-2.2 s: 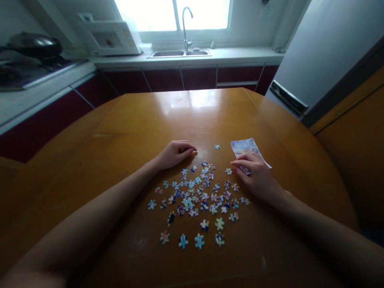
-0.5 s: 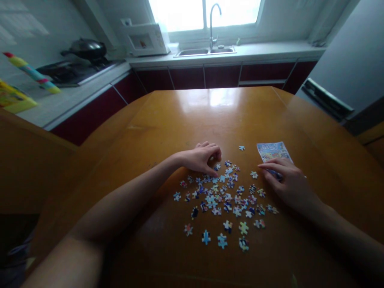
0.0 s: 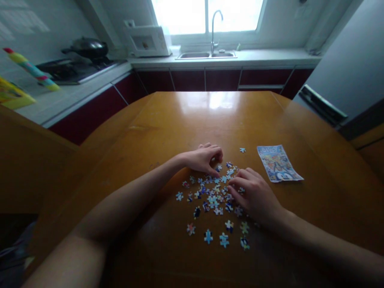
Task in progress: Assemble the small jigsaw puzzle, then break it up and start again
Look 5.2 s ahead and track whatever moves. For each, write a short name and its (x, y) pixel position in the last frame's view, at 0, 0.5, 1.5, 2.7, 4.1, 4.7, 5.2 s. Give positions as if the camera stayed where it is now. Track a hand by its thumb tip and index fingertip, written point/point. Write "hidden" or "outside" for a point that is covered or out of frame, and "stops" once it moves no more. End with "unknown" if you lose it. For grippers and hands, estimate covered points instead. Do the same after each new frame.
pale blue jigsaw piece: (242, 150) (242, 150) (242, 150) (243, 152) (248, 160) stops
blue and purple jigsaw piece: hidden (219, 183) (248, 152) (245, 154) hidden hidden hidden
left hand: (220, 177)/(219, 162) (220, 176)/(219, 162) (226, 155)/(227, 153) (234, 158)/(245, 154) (240, 162)/(250, 161) (242, 170)/(252, 164) (241, 162)/(250, 160)
right hand: (231, 187)/(230, 190) (221, 184)/(222, 187) (249, 153)/(247, 154) (246, 154)/(243, 156) (270, 145)/(264, 144) (258, 175)/(254, 177) (257, 176)/(257, 176)

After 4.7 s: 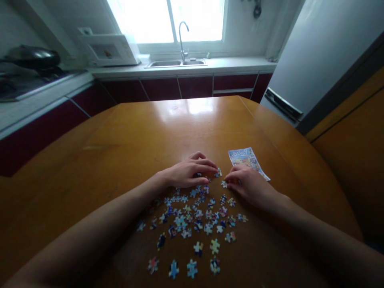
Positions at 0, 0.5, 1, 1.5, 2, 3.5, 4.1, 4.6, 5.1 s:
pale green and white jigsaw piece: (224, 184) (225, 184) (223, 182) (219, 177) stops
left hand: (210, 183)/(221, 174) (209, 174)/(219, 170) (210, 179)/(219, 175) (209, 182)/(220, 176) (209, 182)/(221, 176) (212, 184)/(222, 180) (210, 173)/(217, 170) (192, 144)/(194, 143) (197, 173)/(199, 172)
right hand: (228, 184)/(225, 187) (228, 185)/(228, 185) (227, 183)/(226, 184) (223, 179)/(221, 181) (222, 179)/(220, 183) (227, 179)/(222, 182) (227, 174)/(222, 178) (229, 170)/(226, 173) (221, 187)/(214, 186)

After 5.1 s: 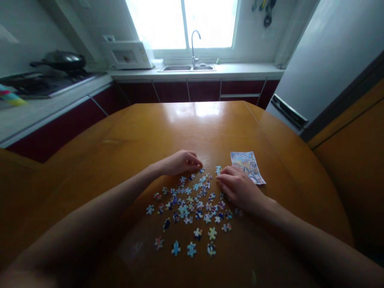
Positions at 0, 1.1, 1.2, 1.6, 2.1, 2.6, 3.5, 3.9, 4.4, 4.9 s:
left hand: (200, 169)/(202, 169) (183, 178)/(186, 178) (183, 179)/(186, 178) (182, 181)/(186, 180) (182, 182)/(183, 180) (181, 180)/(182, 177) (182, 178)/(187, 178) (182, 179)/(184, 177) (182, 179)/(187, 175) (187, 195)/(191, 190)
right hand: (221, 183)/(215, 182) (208, 192)/(204, 187) (208, 196)/(205, 191) (206, 205)/(199, 195) (207, 201)/(204, 198) (209, 206)/(208, 211) (221, 185)/(215, 186) stops

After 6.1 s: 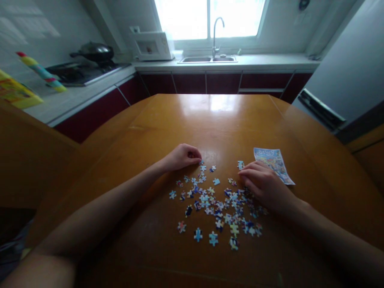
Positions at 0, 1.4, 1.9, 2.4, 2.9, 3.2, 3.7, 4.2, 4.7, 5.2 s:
light blue and white jigsaw piece: (202, 162) (201, 163) (220, 161) (235, 162) (236, 162) (236, 162) (236, 163) (236, 163) (235, 162) (231, 159)
left hand: (202, 161)/(200, 162) (201, 164)/(201, 162) (219, 163)/(218, 162) (235, 163)/(236, 162) (236, 162)/(237, 162) (236, 162)/(238, 160) (236, 162)/(238, 164) (235, 162)/(237, 165) (236, 164)/(237, 159) (232, 162)/(233, 162)
right hand: (246, 179)/(239, 179) (247, 176)/(241, 177) (250, 169)/(246, 172) (248, 170)/(241, 169) stops

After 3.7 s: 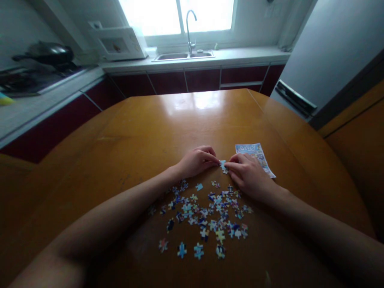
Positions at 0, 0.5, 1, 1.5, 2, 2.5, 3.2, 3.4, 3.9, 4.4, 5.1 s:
light blue and white jigsaw piece: (219, 164) (219, 164) (218, 163) (214, 161) (204, 176) hidden hidden hidden (203, 177) stops
left hand: (218, 164)/(221, 165) (218, 164)/(221, 166) (219, 165)/(220, 159) (214, 165)/(216, 163) (204, 180)/(203, 177) (211, 197)/(217, 197) (215, 201)/(219, 201) (215, 201)/(219, 202) (217, 163)/(215, 168) (201, 143)/(202, 150) (194, 173)/(194, 174)
right hand: (230, 171)/(224, 169) (230, 171)/(224, 169) (230, 171)/(224, 170) (230, 172)/(225, 171) (230, 172)/(225, 171) (231, 169)/(225, 169) (230, 170)/(226, 170) (230, 170)/(226, 170) (231, 165)/(225, 167) (233, 163)/(227, 164) (234, 168)/(229, 169)

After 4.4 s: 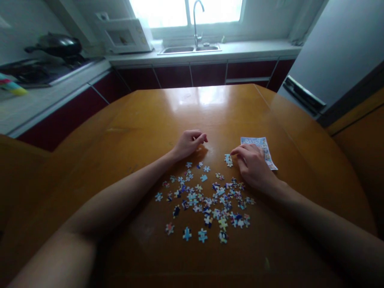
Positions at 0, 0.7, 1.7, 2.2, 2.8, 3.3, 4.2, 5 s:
sky blue jigsaw piece: hidden hidden hidden hidden hidden (190, 180) (205, 198) (221, 155)
left hand: (206, 136)/(207, 143) (199, 163)/(199, 165) (191, 197)/(189, 198) (190, 197)/(190, 197) (191, 192)/(199, 188) (195, 186)/(187, 178) (207, 203)/(205, 198) (219, 156)/(219, 155)
right hand: (237, 156)/(231, 157) (238, 160)/(233, 162) (237, 161)/(234, 163) (237, 162)/(234, 163) (237, 162)/(233, 163) (237, 163)/(232, 164) (213, 199)/(214, 204) (236, 162)/(231, 164)

